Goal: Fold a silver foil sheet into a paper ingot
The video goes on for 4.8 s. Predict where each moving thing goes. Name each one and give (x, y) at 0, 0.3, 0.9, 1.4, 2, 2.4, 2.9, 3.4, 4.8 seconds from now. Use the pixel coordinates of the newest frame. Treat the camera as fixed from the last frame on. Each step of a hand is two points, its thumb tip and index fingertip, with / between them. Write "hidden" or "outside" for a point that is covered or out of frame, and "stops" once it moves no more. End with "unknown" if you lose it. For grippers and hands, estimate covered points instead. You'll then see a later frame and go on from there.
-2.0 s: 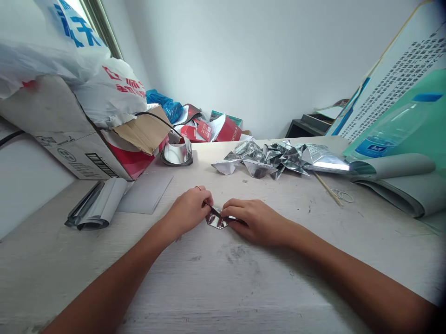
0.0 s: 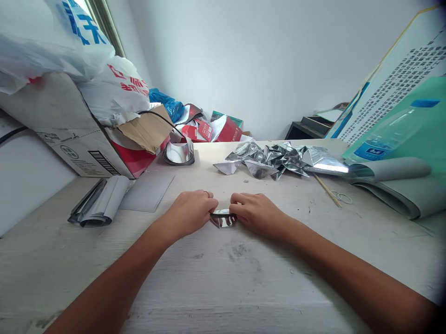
folded silver foil sheet: (223, 218) (223, 219) (225, 218) (229, 204) (231, 208) stops
left hand: (206, 208)/(206, 215) (205, 212)/(205, 219) (211, 209)/(205, 216) (227, 214)/(222, 216) (224, 210)/(224, 218) (232, 213)/(223, 220) (233, 216)/(223, 220) (233, 216)/(225, 219) (233, 214)/(222, 214)
right hand: (237, 210)/(237, 215) (241, 214)/(237, 218) (239, 214)/(234, 213) (238, 212)/(233, 206) (250, 219)/(237, 224) (248, 222)/(245, 225) (247, 221)/(244, 224) (243, 219)/(241, 219) (245, 224)/(250, 224)

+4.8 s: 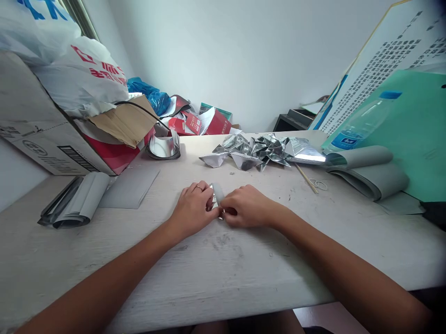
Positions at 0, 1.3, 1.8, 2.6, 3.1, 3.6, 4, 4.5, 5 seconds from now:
folded silver foil sheet: (218, 199) (222, 208) (224, 207) (224, 212) (226, 209) (225, 210) (220, 205) (212, 197) (206, 192)
left hand: (218, 205)/(207, 206) (222, 214)/(211, 214) (224, 214)/(212, 215) (224, 214)/(217, 210) (224, 214)/(216, 214) (225, 215)/(214, 215) (219, 211)/(213, 210) (208, 201)/(212, 196) (199, 194)/(196, 198)
right hand: (229, 214)/(234, 214) (222, 198)/(224, 191) (223, 190)/(220, 185) (217, 195)/(218, 197) (232, 189)/(219, 178) (237, 189)/(223, 182) (231, 190)/(223, 194) (222, 196)/(219, 195) (219, 192)/(222, 197)

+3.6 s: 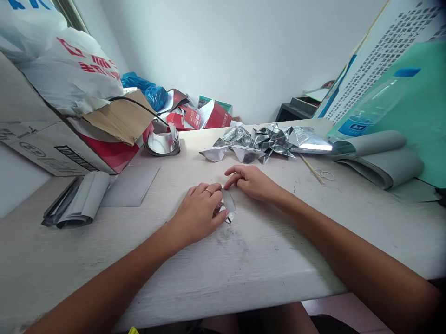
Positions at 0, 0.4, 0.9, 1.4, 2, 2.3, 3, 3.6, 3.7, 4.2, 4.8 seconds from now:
folded silver foil sheet: (228, 205) (223, 200) (214, 192) (208, 188) (206, 189) (206, 188) (210, 187) (209, 188) stops
left hand: (228, 210)/(217, 210) (222, 206)/(215, 205) (210, 196)/(214, 191) (200, 189)/(198, 194) (194, 193)/(198, 200) (198, 198)/(196, 208) (196, 190)/(202, 197) (201, 190)/(200, 193) (201, 192)/(200, 195) (200, 191)/(203, 185) (202, 198)/(202, 188)
right hand: (240, 183)/(225, 176) (233, 184)/(225, 189) (224, 191)/(221, 190) (221, 186)/(224, 192) (222, 186)/(223, 193) (223, 189)/(223, 194) (223, 192)/(223, 195) (223, 187)/(220, 190) (225, 188)/(221, 191) (220, 189)/(216, 186) (221, 194)/(216, 188)

